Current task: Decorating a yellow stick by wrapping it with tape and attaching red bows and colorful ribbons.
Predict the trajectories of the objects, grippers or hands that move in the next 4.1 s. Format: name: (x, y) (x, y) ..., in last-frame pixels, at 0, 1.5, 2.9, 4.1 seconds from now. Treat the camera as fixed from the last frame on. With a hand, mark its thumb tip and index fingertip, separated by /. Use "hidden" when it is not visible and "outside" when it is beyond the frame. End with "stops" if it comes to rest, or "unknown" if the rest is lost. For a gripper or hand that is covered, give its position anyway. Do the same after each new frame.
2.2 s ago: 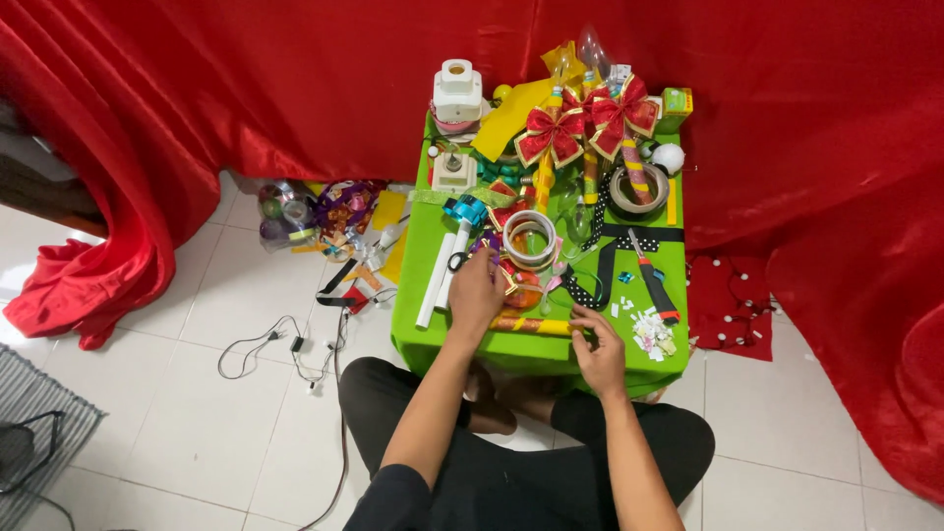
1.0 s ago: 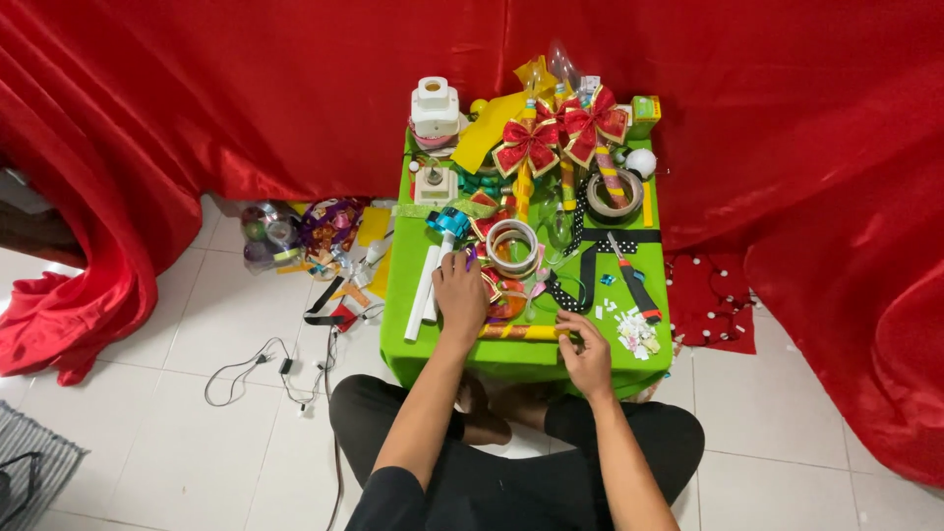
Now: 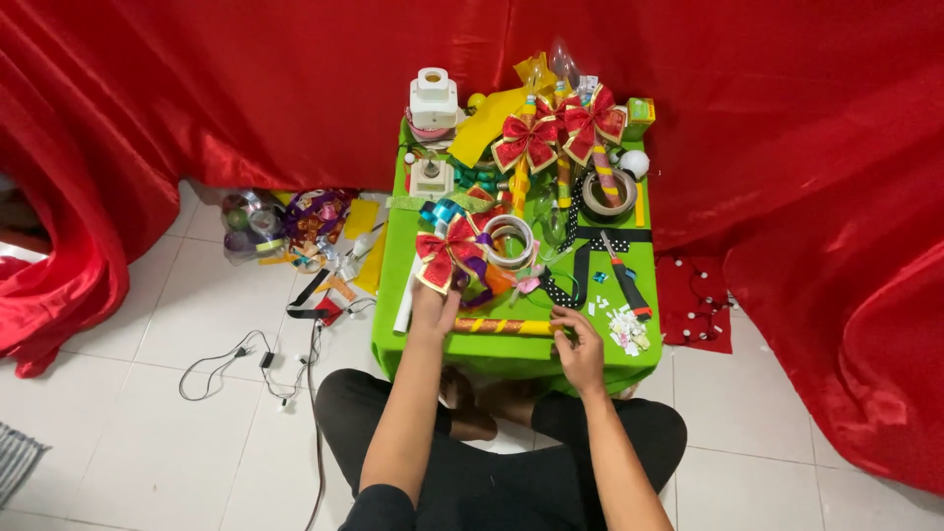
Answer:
red bow with gold trim: (448, 252) (513, 341) (465, 284) (465, 284)
purple ribbon: (478, 265) (460, 242) stops
left hand: (446, 257)/(443, 252) (505, 343)/(508, 339) (480, 335)/(487, 331) (509, 331)/(514, 322)
right hand: (555, 332)/(549, 324) (523, 345)/(532, 311) (543, 327)/(539, 314) (568, 293)/(564, 287)

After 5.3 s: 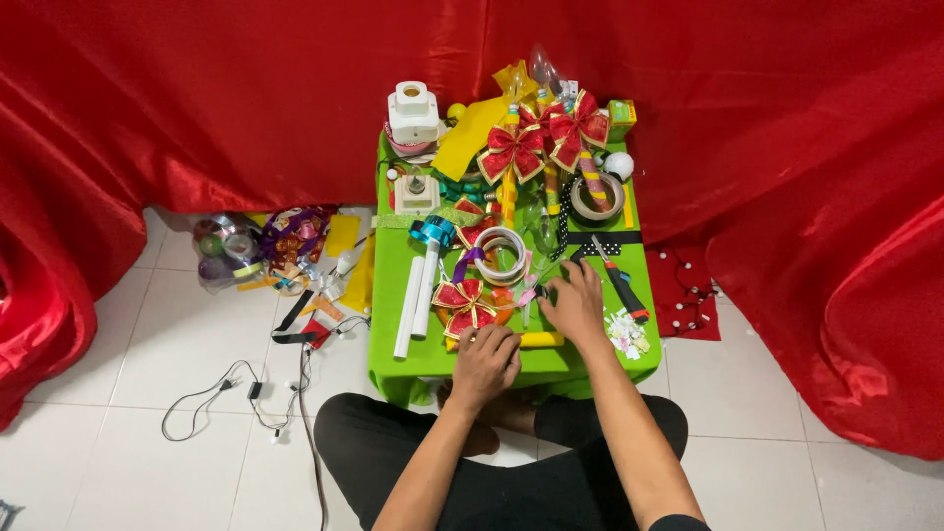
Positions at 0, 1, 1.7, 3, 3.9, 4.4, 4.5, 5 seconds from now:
black polka-dot ribbon strip: (544, 292) (556, 294) (592, 272) (620, 303) (565, 379) (567, 365) (588, 360) (601, 355)
left hand: (515, 347)/(519, 337) (513, 344)/(519, 336) (515, 348)/(517, 336) (536, 318)/(534, 292) (557, 388)/(556, 383) (551, 379)/(549, 363) (539, 364)/(537, 344) (529, 345)/(532, 329)
right hand: (543, 303)/(550, 291) (549, 297)/(560, 290) (588, 269)/(598, 269) (642, 312)/(645, 314) (590, 402)/(595, 401) (572, 372)/(571, 362) (593, 362)/(594, 354) (606, 358)/(608, 355)

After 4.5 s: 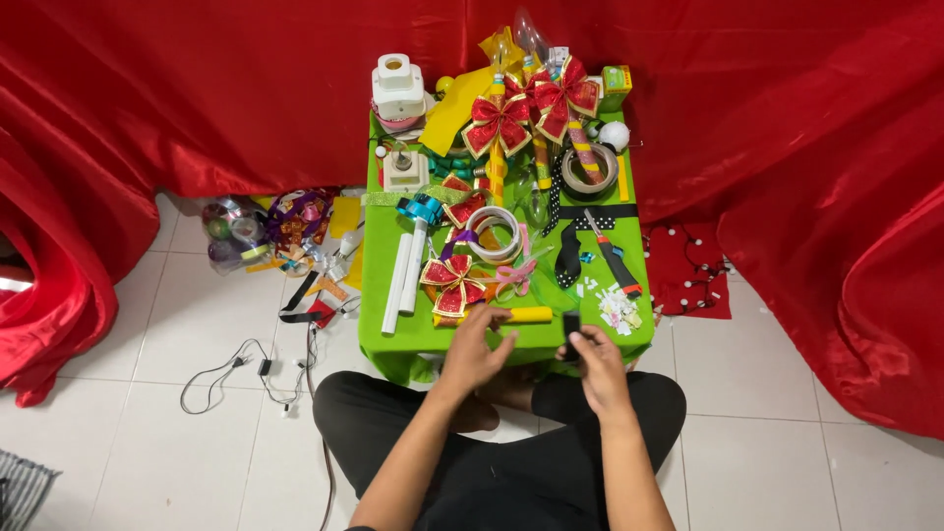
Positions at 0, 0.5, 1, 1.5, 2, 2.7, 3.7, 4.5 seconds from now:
yellow stick with spiral wrapping: (494, 316) (496, 313) (526, 353) (506, 380) (510, 379) (507, 372) (506, 368) (506, 363)
black polka-dot ribbon strip: (571, 333) (585, 328) (589, 308) (543, 369) (543, 370) (538, 364) (536, 357) (537, 349)
left hand: (515, 338)/(512, 317) (509, 319)/(512, 304) (527, 360)/(535, 345) (517, 395)/(522, 363) (523, 393)/(516, 363) (523, 383)/(515, 360) (531, 373)/(514, 356) (532, 373)/(512, 351)
right hand: (575, 335)/(577, 328) (588, 331)/(591, 328) (588, 325)/(590, 318) (554, 353)/(548, 347) (551, 352)/(545, 349) (548, 345)/(542, 344) (548, 342)/(541, 339) (550, 339)/(543, 333)

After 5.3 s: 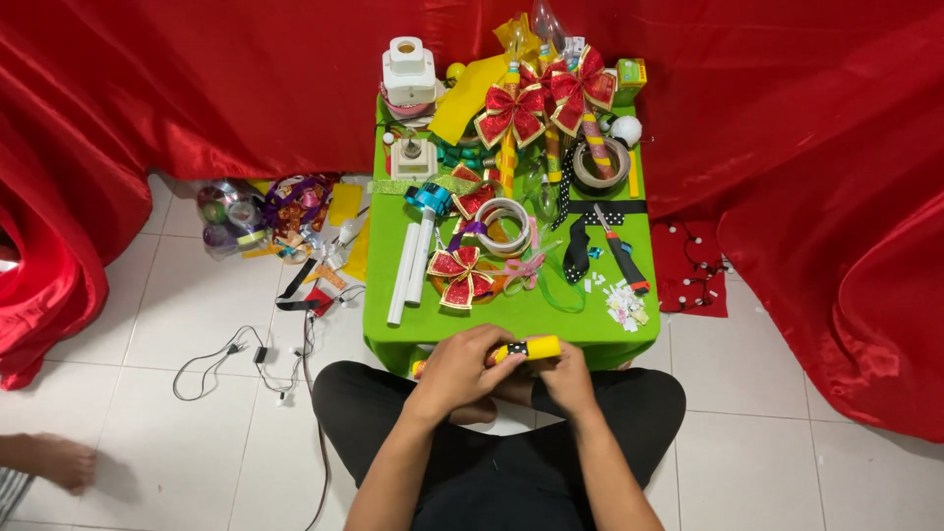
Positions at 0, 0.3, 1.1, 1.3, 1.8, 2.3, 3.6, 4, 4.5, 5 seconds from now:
yellow stick with spiral wrapping: (496, 355) (489, 350) (493, 351) (496, 350) (503, 346) (500, 345) (506, 348) (503, 348) (504, 343) (507, 337)
black polka-dot ribbon strip: (518, 350) (510, 342) (515, 343) (518, 342) (523, 339) (525, 335) (532, 337) (533, 337) (536, 332) (539, 330)
left hand: (518, 358)/(511, 340) (512, 350)/(503, 338) (508, 356)/(507, 337) (511, 354)/(508, 338) (506, 354)/(517, 328) (507, 349)/(517, 327) (513, 358)/(517, 315) (513, 356)/(520, 318) (518, 338)/(529, 317) (515, 334)/(533, 316)
right hand: (523, 358)/(524, 344) (513, 362)/(513, 365) (523, 360)/(516, 358) (528, 357)/(520, 357) (533, 351)/(531, 354) (532, 347)/(526, 349) (534, 345)/(535, 353) (535, 338)/(540, 335) (537, 328)/(534, 327) (535, 331)/(536, 327)

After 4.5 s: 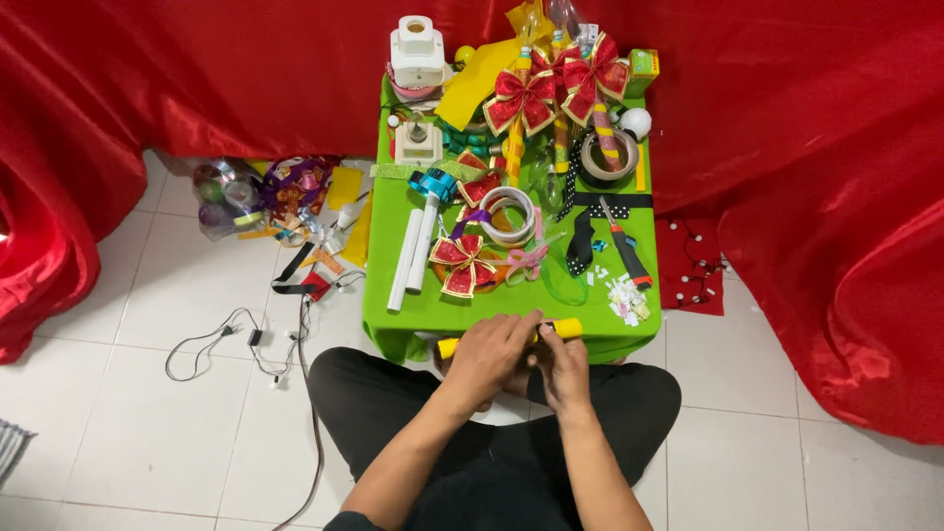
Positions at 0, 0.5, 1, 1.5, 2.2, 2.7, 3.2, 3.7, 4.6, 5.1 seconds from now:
yellow stick with spiral wrapping: (512, 338) (514, 332) (513, 273) (505, 257) (491, 263) (490, 270) (518, 308) (523, 279) (531, 231) (548, 207)
black polka-dot ribbon strip: (544, 327) (547, 326) (534, 307) (518, 291) (509, 298) (506, 302) (500, 335) (493, 312) (495, 244) (510, 231)
left hand: (527, 334)/(539, 313) (524, 330)/(543, 312) (524, 289)/(542, 284) (508, 292)/(497, 263) (514, 298)/(495, 271) (511, 304)/(508, 288) (514, 345)/(512, 320) (511, 321)/(512, 291) (503, 259)/(497, 237) (520, 243)/(518, 229)
right hand: (544, 324)/(541, 323) (541, 326)/(542, 322) (537, 319)/(536, 299) (523, 304)/(525, 285) (510, 317)/(516, 291) (511, 322)/(516, 295) (534, 320)/(541, 280) (521, 269)/(524, 252) (552, 214)/(554, 214) (531, 206)/(533, 197)

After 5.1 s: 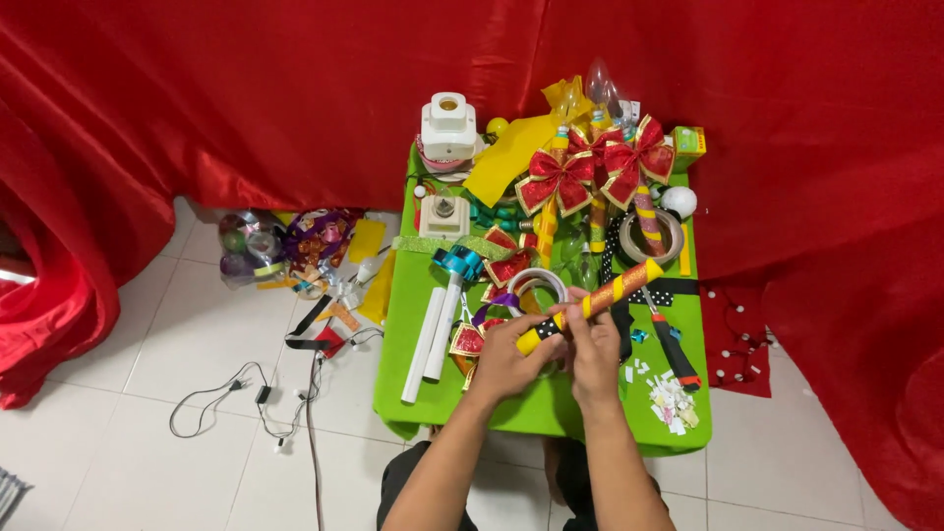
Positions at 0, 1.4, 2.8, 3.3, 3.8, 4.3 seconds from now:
yellow stick with spiral wrapping: (590, 305) (514, 315) (424, 292) (416, 294) (480, 305) (515, 319)
black polka-dot ribbon strip: (547, 329) hidden (447, 319) (437, 321) hidden hidden
purple ribbon: (500, 302) (500, 302) (500, 302) (505, 302) (549, 300) (568, 309)
left hand: (558, 343)/(555, 325) (498, 291)/(509, 279) (418, 271)/(425, 263) (417, 274)/(419, 265) (511, 316)/(508, 290) (533, 342)/(540, 310)
right hand: (573, 307)/(573, 291) (515, 350)/(507, 332) (554, 303)/(554, 294) (518, 305)/(516, 296) (552, 296)/(551, 291) (589, 309)/(583, 305)

